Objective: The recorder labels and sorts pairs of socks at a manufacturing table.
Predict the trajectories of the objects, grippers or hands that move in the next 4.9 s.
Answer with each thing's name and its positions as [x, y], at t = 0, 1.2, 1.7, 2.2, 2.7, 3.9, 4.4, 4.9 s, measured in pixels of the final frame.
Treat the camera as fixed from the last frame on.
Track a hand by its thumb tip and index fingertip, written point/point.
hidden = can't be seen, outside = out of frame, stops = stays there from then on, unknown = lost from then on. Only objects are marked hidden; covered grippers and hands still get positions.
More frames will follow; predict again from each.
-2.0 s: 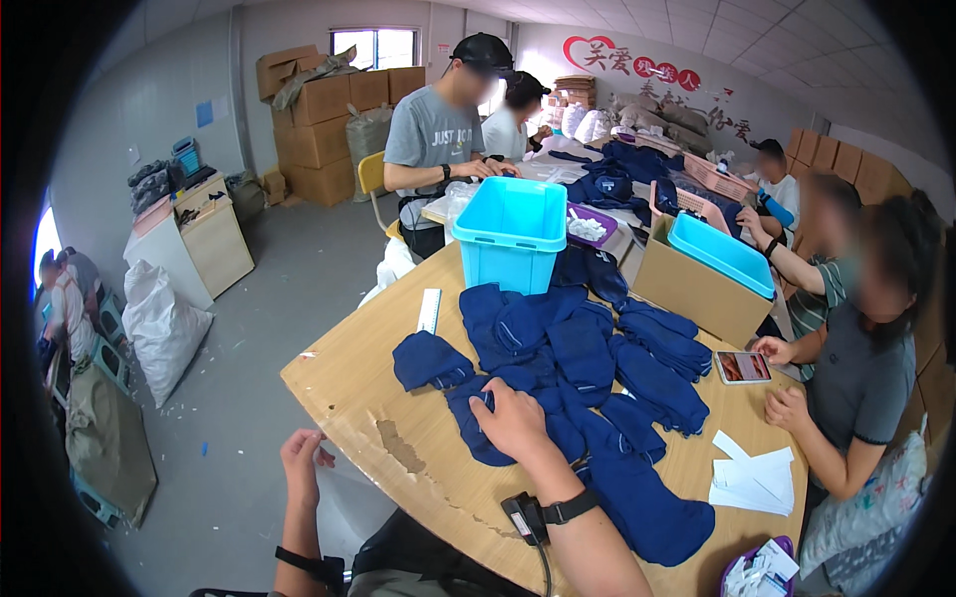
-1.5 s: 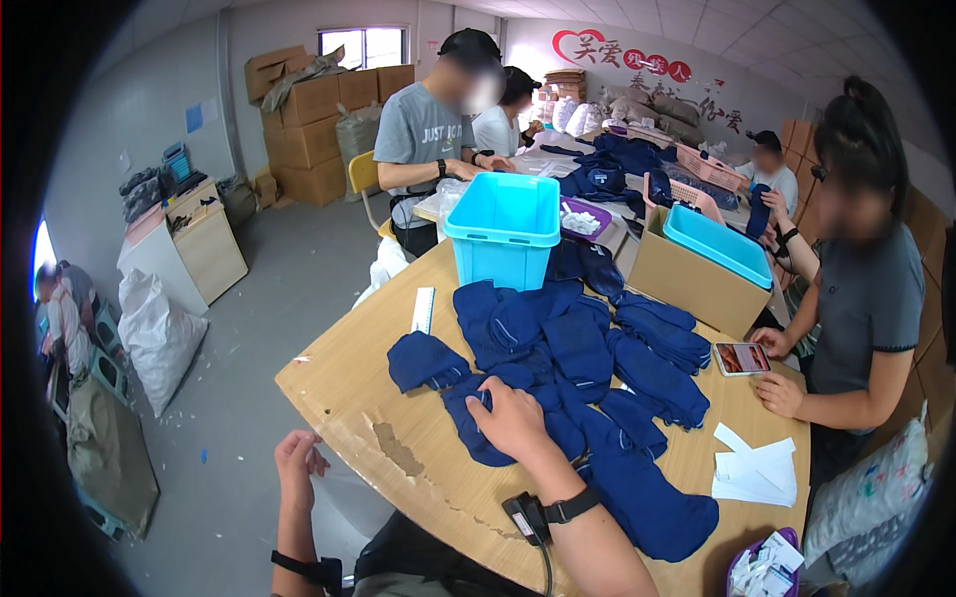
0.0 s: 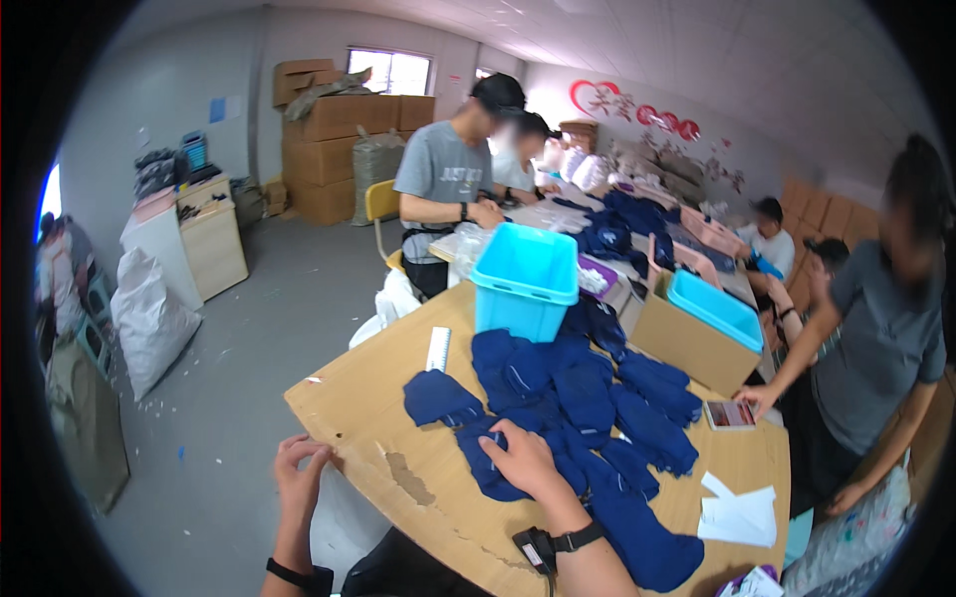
navy blue sock: [485, 460] [487, 459] [487, 463] [503, 464] [508, 460] [506, 445] [508, 452] [502, 428]
left hand: [325, 455]/[325, 455] [331, 449]/[334, 466] [330, 451]/[336, 470] [342, 462]/[341, 471] [337, 458]/[331, 462] [355, 458]/[346, 459] [332, 447]/[309, 413] [382, 503]/[394, 495]
right hand: [483, 440]/[494, 434] [487, 436]/[500, 429] [488, 440]/[500, 435] [496, 440]/[510, 436] [503, 436]/[513, 435] [514, 434]/[513, 433] [509, 430]/[507, 429] [512, 425]/[512, 426]

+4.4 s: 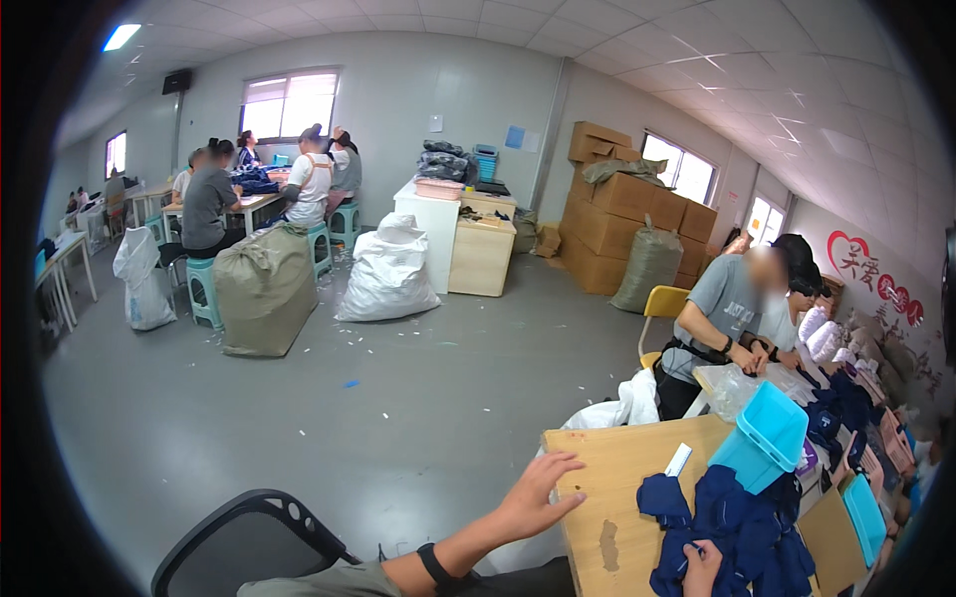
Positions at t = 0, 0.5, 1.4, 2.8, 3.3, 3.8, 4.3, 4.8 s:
navy blue sock: [672, 564] [680, 544] [668, 567] [625, 569] [627, 575] [613, 582] [624, 588] [609, 592]
left hand: [579, 495]/[576, 462] [590, 553]/[595, 552] [621, 563]/[625, 567] [615, 570]/[621, 573] [610, 575]/[615, 578] [605, 576]/[614, 574] [608, 594]/[624, 585] [609, 579]/[619, 581]
right hand: [686, 548]/[685, 547] [690, 546]/[688, 547] [678, 542]/[686, 540] [568, 595]/[572, 581] outside/[578, 592] [639, 578]/[647, 584] [644, 571]/[650, 557] [640, 575]/[645, 560]

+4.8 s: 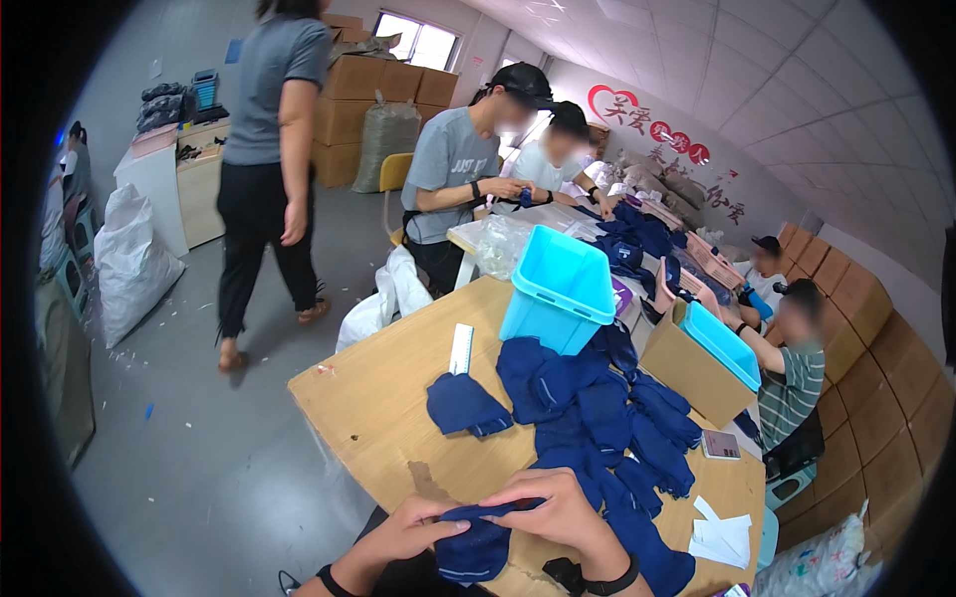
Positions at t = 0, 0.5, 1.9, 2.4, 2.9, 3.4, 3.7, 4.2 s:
navy blue sock: [474, 543] [476, 536] [470, 537] [472, 535] [471, 536] [472, 531] [473, 520] [483, 505]
left hand: [464, 525]/[477, 518] [438, 500]/[470, 502] [449, 496]/[460, 504] [453, 499]/[463, 503] [462, 506]/[470, 506] [464, 505]/[468, 498] [457, 496]/[464, 496] [481, 503]/[477, 502]
right hand: [493, 516]/[486, 498] [488, 505]/[485, 488] [468, 513]/[475, 507] [475, 495]/[488, 500] [481, 495]/[500, 496] [487, 487]/[496, 486] [489, 486]/[500, 466] [484, 496]/[483, 486]

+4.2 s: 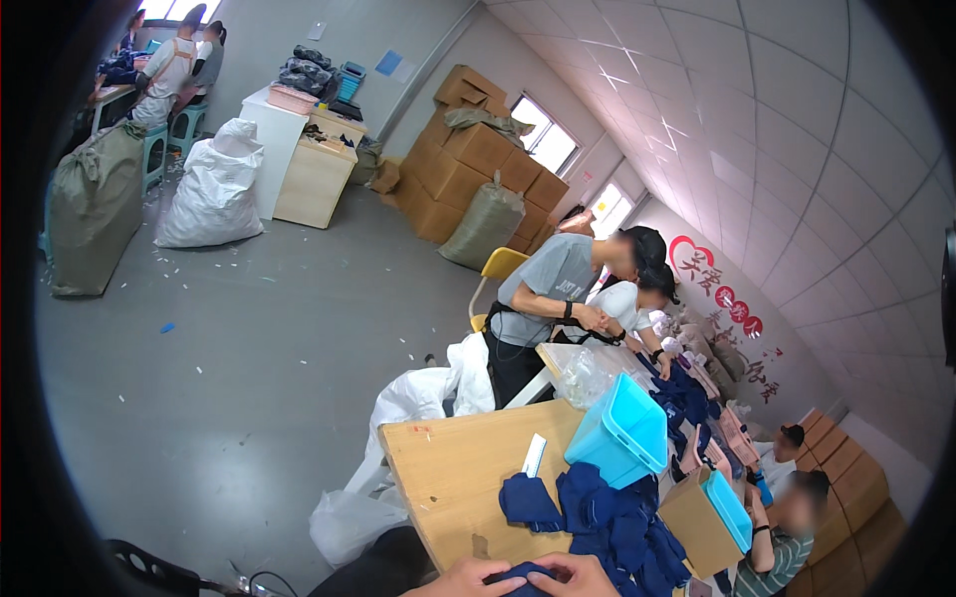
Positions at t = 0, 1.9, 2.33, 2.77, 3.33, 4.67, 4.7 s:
navy blue sock: [523, 582] outside outside outside outside outside outside
left hand: [518, 580]/[510, 579] outside outside outside/[510, 592] [513, 595]/[513, 584] [504, 588]/[513, 574] [505, 587]/[514, 573]
right hand: [534, 575]/[532, 567] outside/[620, 588] outside/[626, 590] outside outside outside outside

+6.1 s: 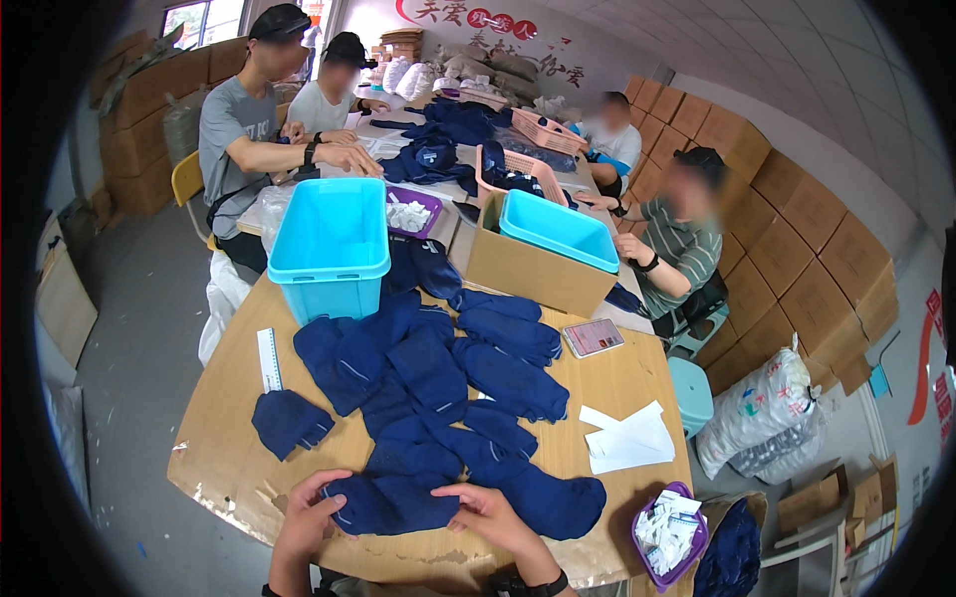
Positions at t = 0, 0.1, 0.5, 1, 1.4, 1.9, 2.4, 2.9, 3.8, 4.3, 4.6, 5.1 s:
left hand: [343, 500]/[348, 477] [338, 499]/[345, 474] [340, 506]/[347, 474] [337, 494]/[344, 466] [337, 492]/[344, 466] [338, 492]/[344, 470] [337, 488]/[344, 464] [331, 485]/[341, 467] [332, 492]/[342, 487] [324, 492]/[349, 485] [332, 519]/[349, 483] [341, 511]/[351, 477]
right hand: [454, 516]/[434, 492] [452, 516]/[432, 493] [455, 520]/[434, 498] [454, 518]/[432, 497] [451, 518]/[433, 497] [449, 512]/[434, 497] [444, 508]/[434, 501] [463, 498]/[470, 497] [467, 488]/[475, 500] stops

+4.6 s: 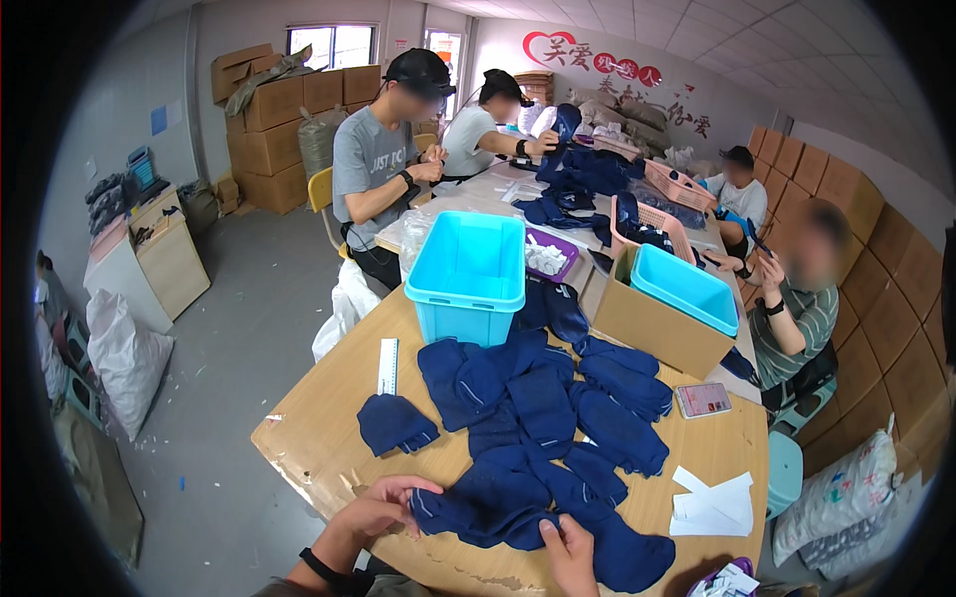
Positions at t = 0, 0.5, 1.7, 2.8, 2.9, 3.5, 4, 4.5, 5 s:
left hand: [407, 518]/[436, 491] [418, 514]/[439, 487] [422, 516]/[437, 505] [424, 506]/[438, 504] [424, 505]/[438, 505] [427, 511]/[442, 507] stops

